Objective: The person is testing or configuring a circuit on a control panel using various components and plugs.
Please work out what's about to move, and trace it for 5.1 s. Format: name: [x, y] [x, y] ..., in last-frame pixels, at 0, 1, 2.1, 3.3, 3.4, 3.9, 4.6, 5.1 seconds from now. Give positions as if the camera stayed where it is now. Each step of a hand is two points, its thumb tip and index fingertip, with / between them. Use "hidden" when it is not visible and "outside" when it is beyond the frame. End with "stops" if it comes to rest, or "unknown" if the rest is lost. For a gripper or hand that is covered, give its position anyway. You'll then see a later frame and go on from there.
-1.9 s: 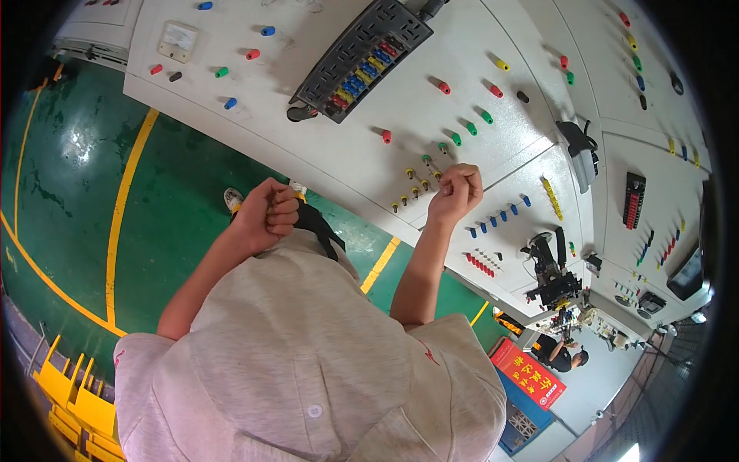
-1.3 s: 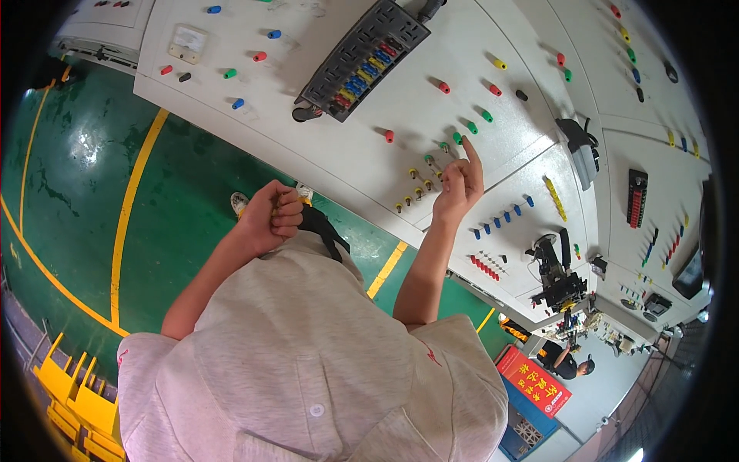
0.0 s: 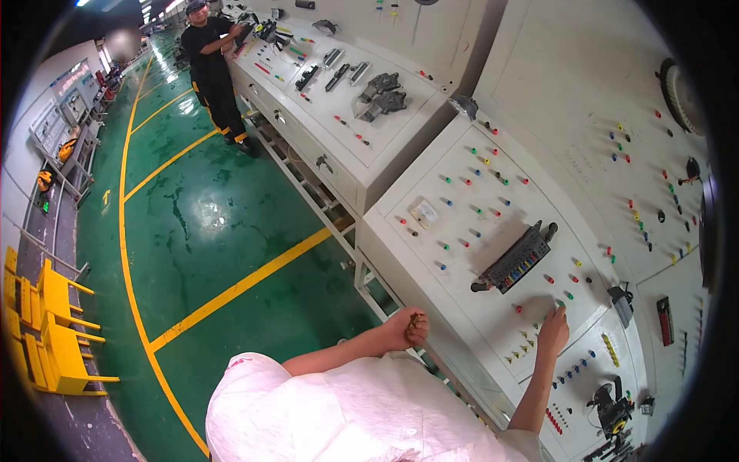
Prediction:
green terminal cap: hidden hidden [474, 328] [552, 319] [549, 315] hidden hidden [548, 321]
left hand: [426, 314]/[413, 322] [408, 318]/[412, 324] [422, 321]/[421, 327] [437, 320]/[429, 328] [435, 318]/[427, 326] [455, 319]/[448, 324] [471, 318]/[460, 320] [459, 310]/[446, 309]
right hand: [554, 311]/[559, 313] [560, 308]/[559, 319] [466, 334]/[471, 328] [539, 318]/[542, 324] [538, 316]/[541, 324] [539, 309]/[540, 316] [539, 311]/[532, 327] [533, 323]/[544, 326]

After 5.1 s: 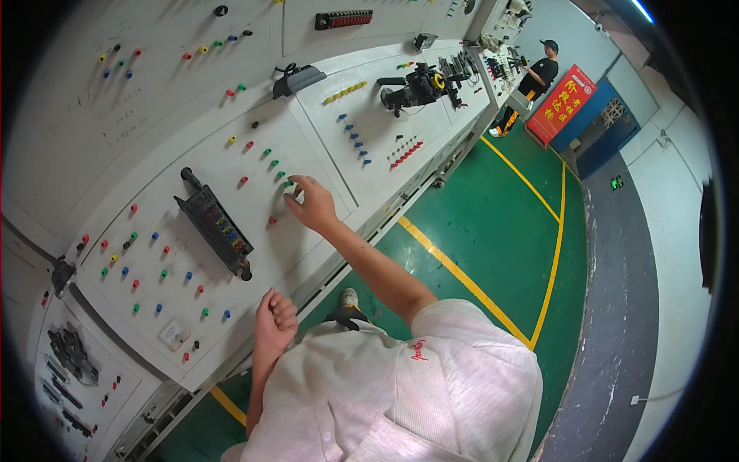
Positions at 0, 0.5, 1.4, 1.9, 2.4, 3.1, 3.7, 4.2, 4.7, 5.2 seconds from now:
handful of yellow and green caps: hidden hidden hidden hidden hidden hidden hidden hidden [277, 295] [292, 299]
left hand: [272, 288]/[272, 305] [280, 279]/[280, 296] [284, 279]/[284, 296] [276, 277]/[277, 294] [276, 277]/[276, 294] [276, 282]/[273, 298] [274, 281]/[272, 297] [269, 277]/[268, 292] [266, 277]/[276, 286] [275, 282]/[295, 279]
right hand: [290, 195]/[296, 181] [297, 199]/[296, 175] [312, 195]/[303, 181] [304, 189]/[298, 178] [303, 196]/[296, 187] [299, 203]/[294, 189] [297, 198]/[292, 185] [291, 185]/[297, 181] [290, 179]/[300, 182] [298, 287]/[298, 279]

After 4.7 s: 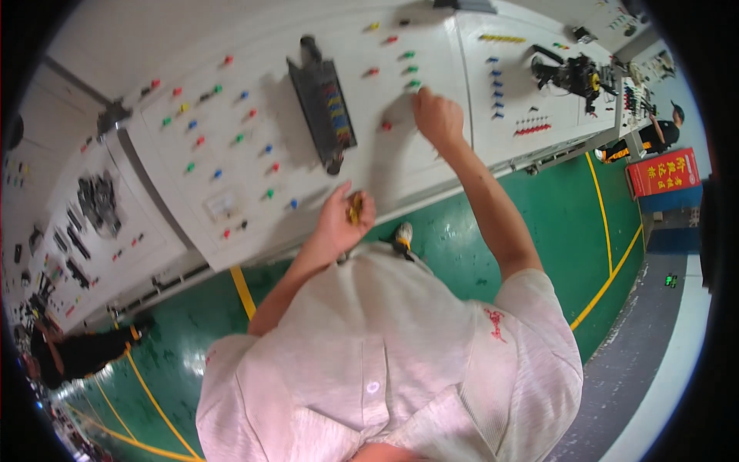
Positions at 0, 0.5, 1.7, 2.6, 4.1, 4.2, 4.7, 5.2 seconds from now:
green terminal cap: hidden [376, 215] hidden [410, 172] hidden hidden [424, 115] [424, 114]
handful of yellow and green caps: [354, 208] [369, 218] [386, 204] hidden hidden hidden hidden hidden
left hand: [351, 185]/[359, 198] [359, 194]/[382, 200] [383, 189]/[394, 186] [401, 169]/[408, 192] [365, 188]/[360, 209] [358, 191]/[354, 212] [355, 193]/[351, 213] [358, 189]/[356, 208]
right hand: [418, 97]/[426, 105] [385, 210]/[388, 201] [401, 201]/[401, 192] [417, 172]/[414, 165] [427, 106]/[438, 121] [424, 104]/[436, 121] [423, 116]/[437, 126] [425, 115]/[433, 113]

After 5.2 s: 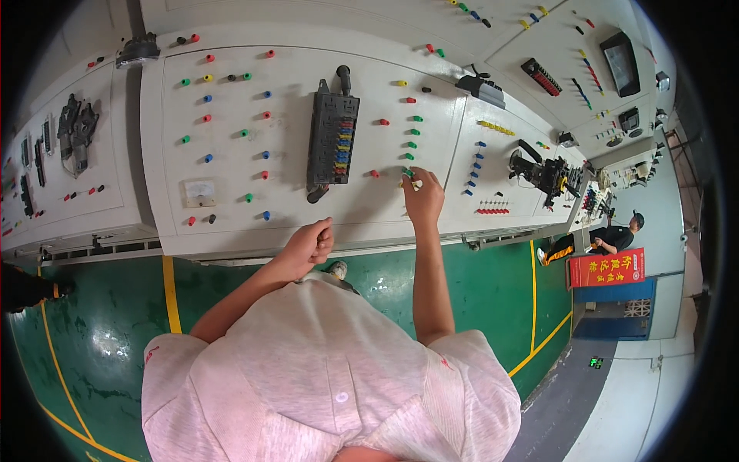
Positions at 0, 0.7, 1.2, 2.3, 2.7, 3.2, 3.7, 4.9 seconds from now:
right hand: [408, 173]/[415, 173] [403, 189]/[407, 170] [397, 192]/[405, 175] [397, 195]/[406, 173] [393, 198]/[403, 177] [393, 191]/[400, 175] [383, 191]/[407, 169] [402, 173]/[412, 174]

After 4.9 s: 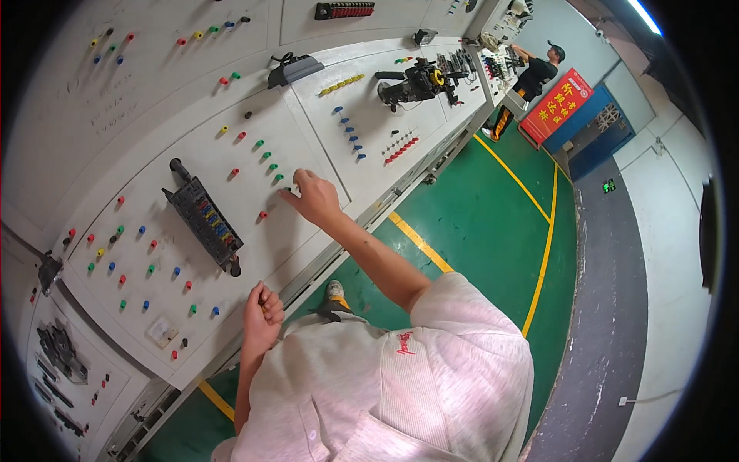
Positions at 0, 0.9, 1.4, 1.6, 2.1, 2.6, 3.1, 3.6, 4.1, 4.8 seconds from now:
yellow terminal cap: hidden hidden hidden hidden hidden [301, 253] [296, 206] [295, 203] [292, 200] hidden
handful of yellow and green caps: hidden [275, 301] [282, 301] [280, 294] [282, 304] [298, 299] hidden hidden hidden hidden
left hand: [261, 284]/[262, 300] [271, 282]/[275, 293] [274, 281]/[281, 290] [268, 278]/[280, 281] [274, 285]/[285, 283] [290, 278]/[299, 278] [300, 282]/[309, 298] [295, 301]/[306, 317] [281, 315]/[288, 332] [280, 317]/[289, 334]
right hand: [289, 192]/[298, 186] [296, 193]/[295, 189] [294, 191]/[300, 190] [291, 203]/[303, 206] [290, 295]/[284, 287] [304, 259]/[300, 251] [301, 209]/[301, 202] [297, 205]/[303, 201] [294, 200]/[306, 198] [292, 196]/[307, 196]

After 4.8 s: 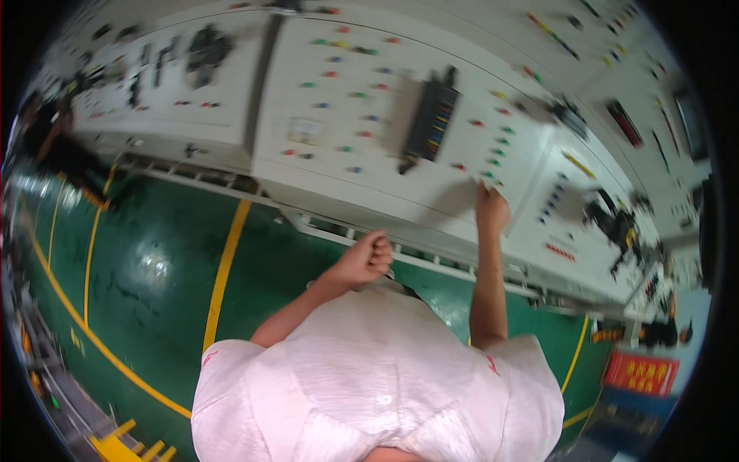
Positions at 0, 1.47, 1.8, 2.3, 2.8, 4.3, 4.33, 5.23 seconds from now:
yellow terminal cap: hidden [414, 241] [410, 238] [488, 187] [484, 191] stops
left hand: [385, 231]/[374, 246] [409, 235]/[405, 254] [408, 234]/[411, 246] [399, 238]/[409, 252] [402, 239]/[411, 253] [396, 235]/[406, 250] [396, 235]/[406, 250] [400, 240]/[407, 253]
right hand: [481, 184]/[488, 197] [414, 245]/[416, 236] [414, 242]/[414, 233] [488, 193]/[492, 189] [485, 193]/[489, 191] [477, 201]/[486, 190] [476, 201]/[485, 191] [461, 219]/[472, 198]

